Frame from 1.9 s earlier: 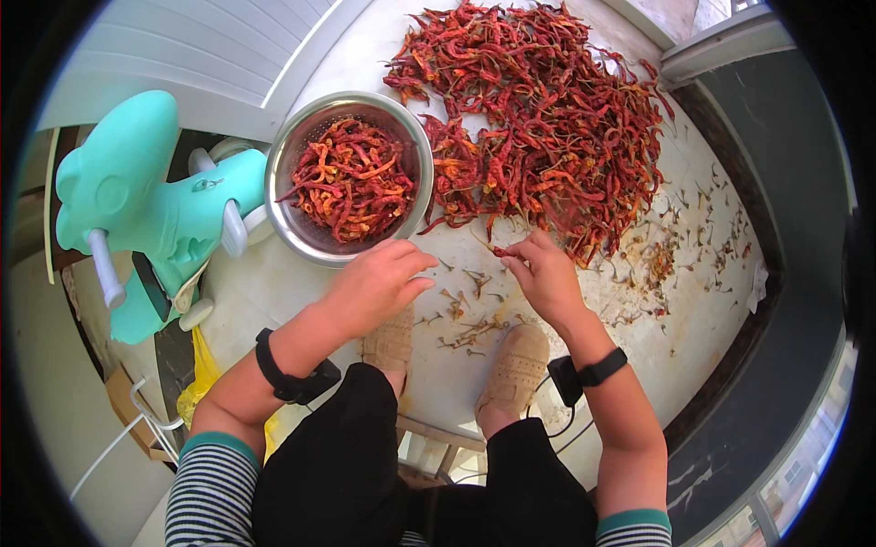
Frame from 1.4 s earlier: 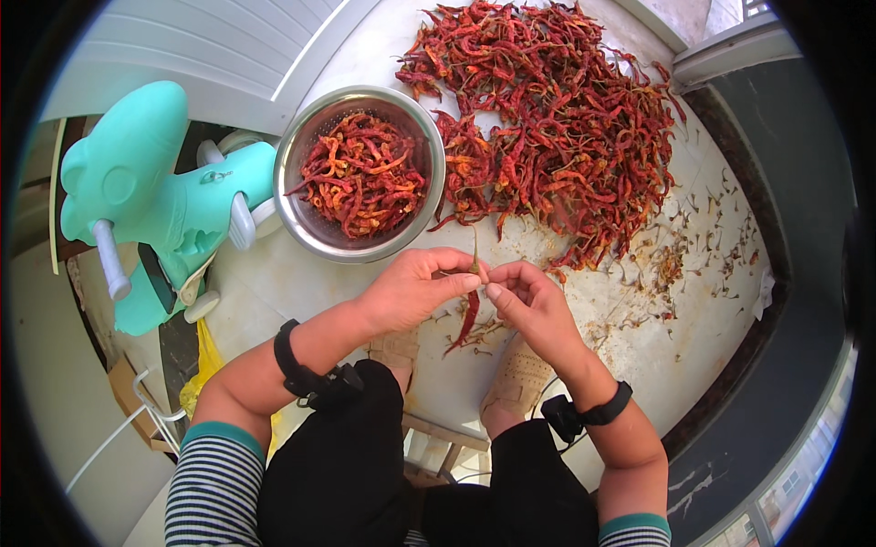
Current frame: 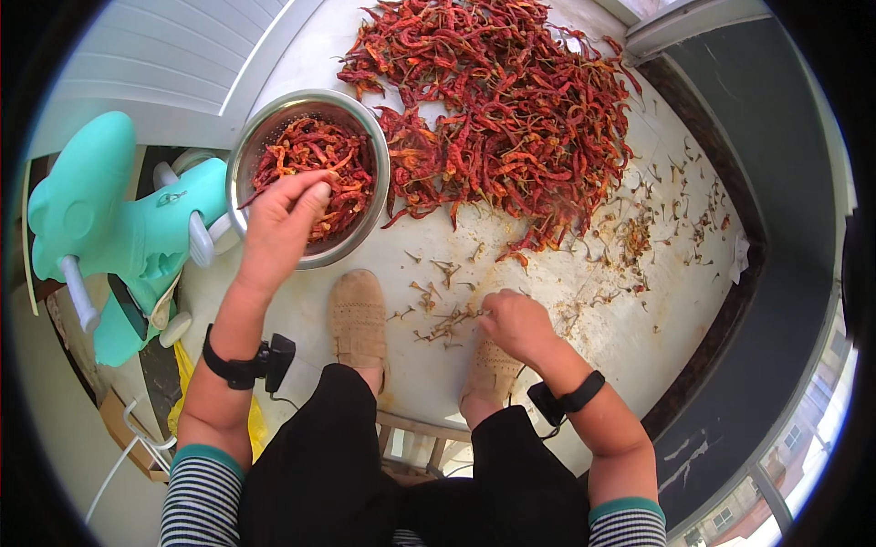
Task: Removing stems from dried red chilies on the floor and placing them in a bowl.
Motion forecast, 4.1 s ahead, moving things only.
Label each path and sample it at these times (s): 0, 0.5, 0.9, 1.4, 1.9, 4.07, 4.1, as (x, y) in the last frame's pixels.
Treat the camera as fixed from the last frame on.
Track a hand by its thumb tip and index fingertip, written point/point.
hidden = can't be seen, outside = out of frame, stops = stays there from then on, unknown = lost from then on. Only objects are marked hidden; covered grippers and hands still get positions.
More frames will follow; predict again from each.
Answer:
small curved red dried chili: (513, 254) (512, 252) (511, 262) (426, 312) (436, 286) hidden hidden
left hand: (320, 195)/(328, 183) (362, 229)/(361, 191) (398, 271)/(406, 243) (444, 301)/(460, 285) (436, 282)/(450, 275) (403, 270)/(414, 230) (417, 281)/(430, 241)
right hand: (483, 324)/(491, 318) (521, 263)/(525, 248) (518, 269)/(522, 258) (456, 312)/(451, 292) (472, 308)/(473, 276) (479, 295)/(485, 294) (471, 300)/(476, 300)

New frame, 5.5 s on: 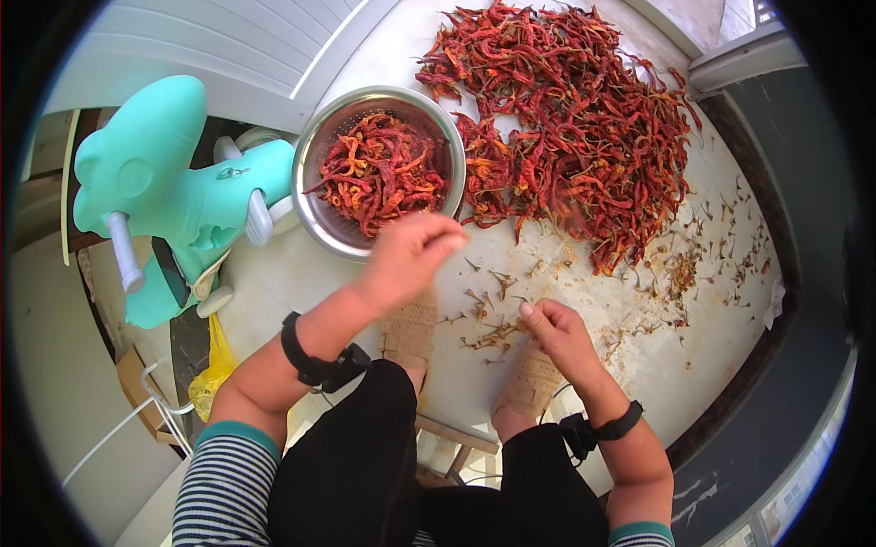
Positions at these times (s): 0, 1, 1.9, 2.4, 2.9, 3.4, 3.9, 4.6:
handful of red dried chilies: hidden (604, 253) (520, 290) (524, 301) (525, 306) (511, 300) (530, 326) (511, 287)
left hand: (454, 246)/(456, 242) (417, 237)/(427, 205) (515, 298)/(532, 265) (501, 272)/(505, 262) (497, 266)/(502, 261) (511, 281)/(516, 285) (510, 312)/(516, 309) (518, 313)/(516, 296)
right hand: (524, 310)/(526, 335) (601, 260)/(617, 228) (536, 295)/(524, 292) (543, 288)/(536, 295) (553, 291)/(544, 290) (523, 296)/(528, 282) (532, 296)/(524, 304) (537, 284)/(531, 287)

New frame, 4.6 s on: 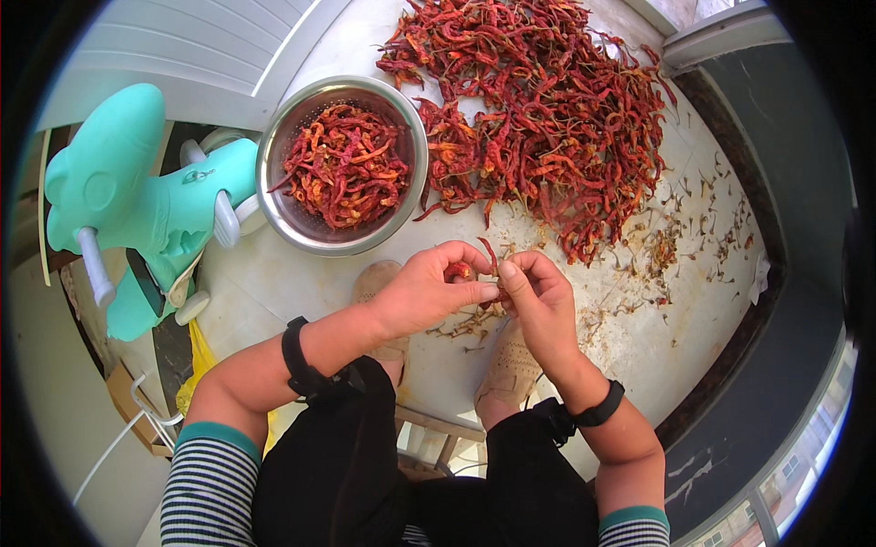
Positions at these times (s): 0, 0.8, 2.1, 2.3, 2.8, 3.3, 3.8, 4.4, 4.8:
handful of red dried chilies: (480, 272) (464, 279) (470, 304) (465, 307) (385, 222) hidden hidden hidden hidden
handful of red and orange dried chilies: hidden hidden hidden hidden hidden (576, 244) (579, 244) (558, 262) (508, 270)
left hand: (490, 299)/(487, 282) (486, 291)/(487, 289) (483, 301)/(478, 312) (478, 307)/(477, 315) (393, 211)/(400, 213) (337, 189)/(330, 163) (429, 256)/(436, 224) (475, 289)/(484, 261) (488, 278)/(495, 267)
right hand: (507, 268)/(502, 272) (498, 285)/(500, 287) (497, 287)/(494, 282) (499, 284)/(496, 281) (512, 292)/(509, 297) (575, 289)/(581, 284) (566, 265)/(593, 248) (548, 290)/(551, 279) (502, 302)/(506, 286)

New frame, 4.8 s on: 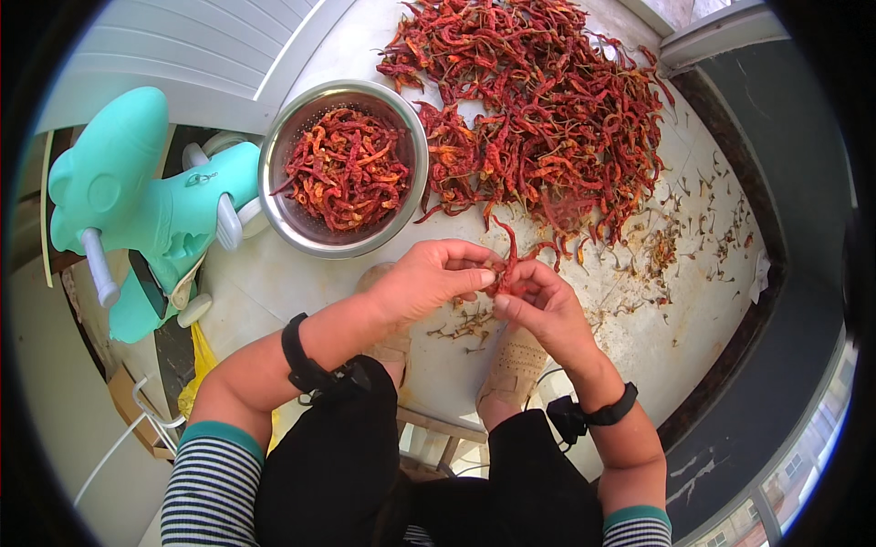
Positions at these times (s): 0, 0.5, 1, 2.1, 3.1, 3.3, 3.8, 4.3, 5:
handful of red and orange dried chilies: (508, 271) (496, 284) (502, 308) (480, 289) (494, 307) (494, 301) (475, 318) hidden hidden
left hand: (488, 279)/(494, 268) (486, 279)/(496, 262) (490, 288)/(496, 288) (478, 264)/(484, 261) (477, 278)/(483, 269) (484, 286)/(496, 274) (478, 291)/(486, 292) (473, 306)/(480, 309) (406, 213)/(408, 186)
right hand: (502, 302)/(506, 286) (536, 264)/(525, 261) (507, 288)/(505, 281) (491, 304)/(490, 310) (493, 307)/(498, 319) (503, 290)/(503, 309) (499, 295)/(496, 291) (516, 280)/(503, 294) (473, 304)/(480, 300)

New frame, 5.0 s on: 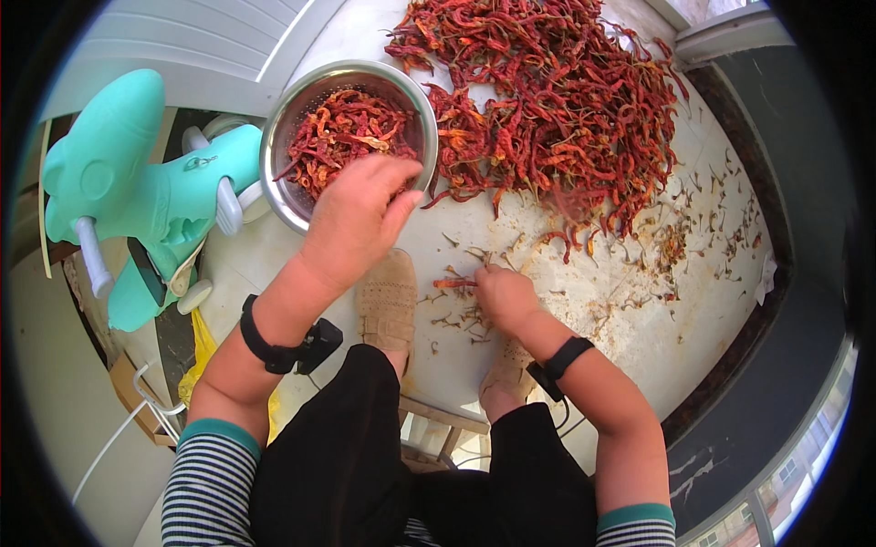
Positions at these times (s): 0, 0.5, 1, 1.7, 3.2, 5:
slender red dried chili: (456, 283) (457, 309) hidden hidden hidden hidden
small red dried chili: hidden (556, 237) (556, 237) (557, 242) (399, 176) hidden
left hand: (411, 198)/(415, 169) (462, 274)/(467, 273) (357, 178)/(375, 163) (418, 230)/(434, 204) (387, 182)/(399, 168) (478, 251)/(488, 264)
right hand: (478, 293)/(486, 288) (470, 320)/(469, 328) (519, 289)/(520, 292) (554, 248)/(559, 237) (501, 298)/(513, 301) (522, 280)/(522, 276)

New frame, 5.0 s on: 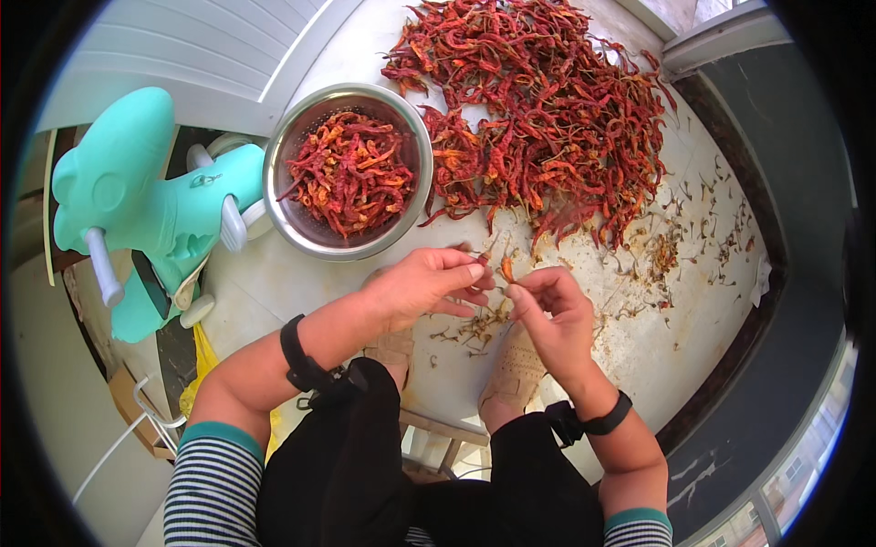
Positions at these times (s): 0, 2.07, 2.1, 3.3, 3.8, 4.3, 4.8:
pair of red and orange dried chilies: (495, 265) (430, 254) (426, 257) hidden hidden hidden hidden
small bunch of red dried chilies: (441, 212) (441, 212) (441, 212) (441, 212) (448, 211) (475, 260) (505, 274)
left hand: (474, 267)/(484, 279) (438, 245)/(442, 238) (421, 225)/(423, 212) (446, 253)/(448, 244) (447, 256)/(450, 243) (454, 271)/(465, 262) (473, 277)/(492, 255)
right hand: (516, 294)/(516, 289) (495, 303)/(494, 315) (487, 310)/(490, 323) (485, 314)/(490, 325) (484, 314)/(488, 324) (511, 295)/(513, 304) (521, 278)/(510, 271)

